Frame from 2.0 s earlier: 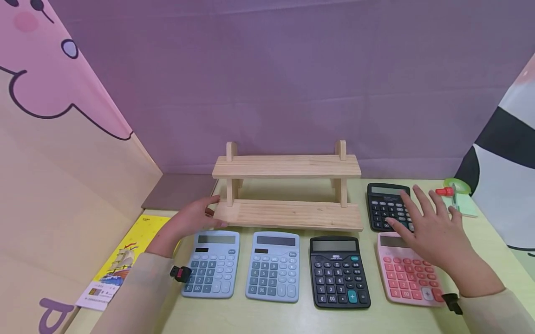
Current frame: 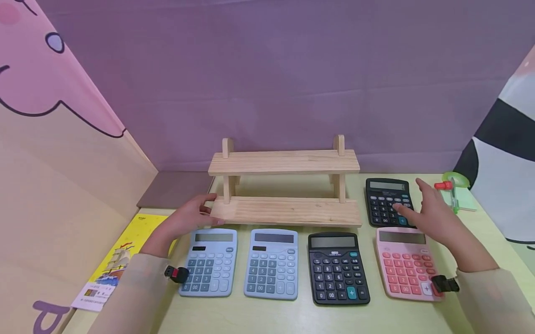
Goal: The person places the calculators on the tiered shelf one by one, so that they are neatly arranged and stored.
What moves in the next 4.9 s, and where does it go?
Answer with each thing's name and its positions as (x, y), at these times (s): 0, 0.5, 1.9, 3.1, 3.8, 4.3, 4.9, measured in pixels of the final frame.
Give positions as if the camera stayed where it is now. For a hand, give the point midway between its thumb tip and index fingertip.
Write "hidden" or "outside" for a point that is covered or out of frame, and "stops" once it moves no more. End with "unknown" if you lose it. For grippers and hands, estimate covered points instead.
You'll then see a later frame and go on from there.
black calculator with gray keys: (390, 202) (390, 202) (390, 202) (380, 198) (384, 195) (391, 184) (391, 171)
right hand: (394, 191) (391, 196) (374, 217) (374, 208) (378, 201) (384, 189) (380, 178)

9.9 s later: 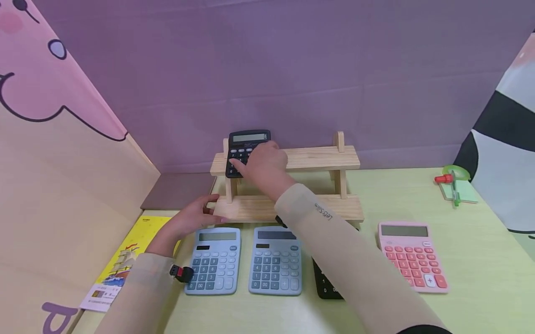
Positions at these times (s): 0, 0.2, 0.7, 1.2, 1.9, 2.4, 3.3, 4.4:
right hand: (243, 160) (250, 156) (299, 155) (355, 177) (402, 240) (399, 255) (394, 251) (395, 243)

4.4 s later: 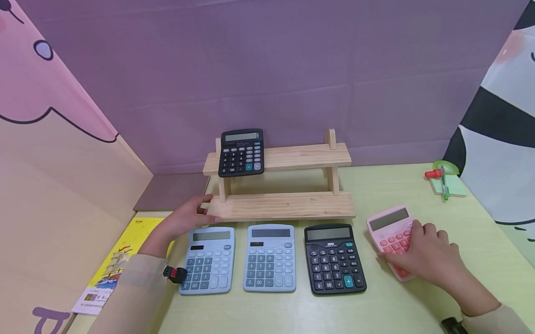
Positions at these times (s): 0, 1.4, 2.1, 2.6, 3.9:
pink calculator: (398, 243) (367, 197) (339, 173) (319, 158) (290, 145)
right hand: (387, 239) (354, 197) (330, 174) (310, 161) (279, 150)

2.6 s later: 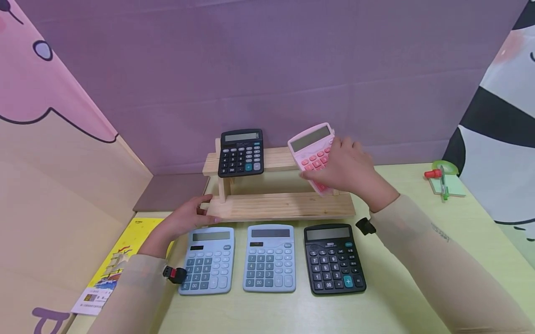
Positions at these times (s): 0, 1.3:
pink calculator: (318, 158) (289, 145)
right hand: (310, 161) (279, 150)

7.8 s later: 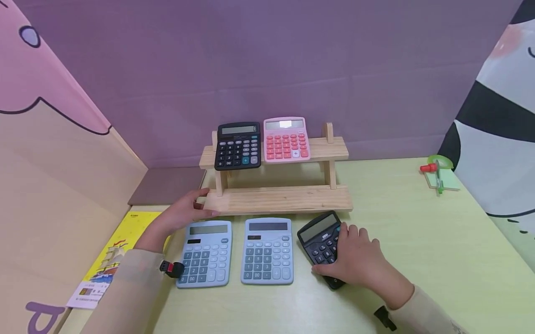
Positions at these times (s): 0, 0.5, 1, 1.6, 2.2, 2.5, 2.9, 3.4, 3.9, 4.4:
black calculator with dark keys: (328, 249) (329, 246) (327, 236) (321, 214) (312, 198) (308, 194) stops
right hand: (320, 246) (321, 244) (319, 232) (314, 213) (304, 199) (300, 193) stops

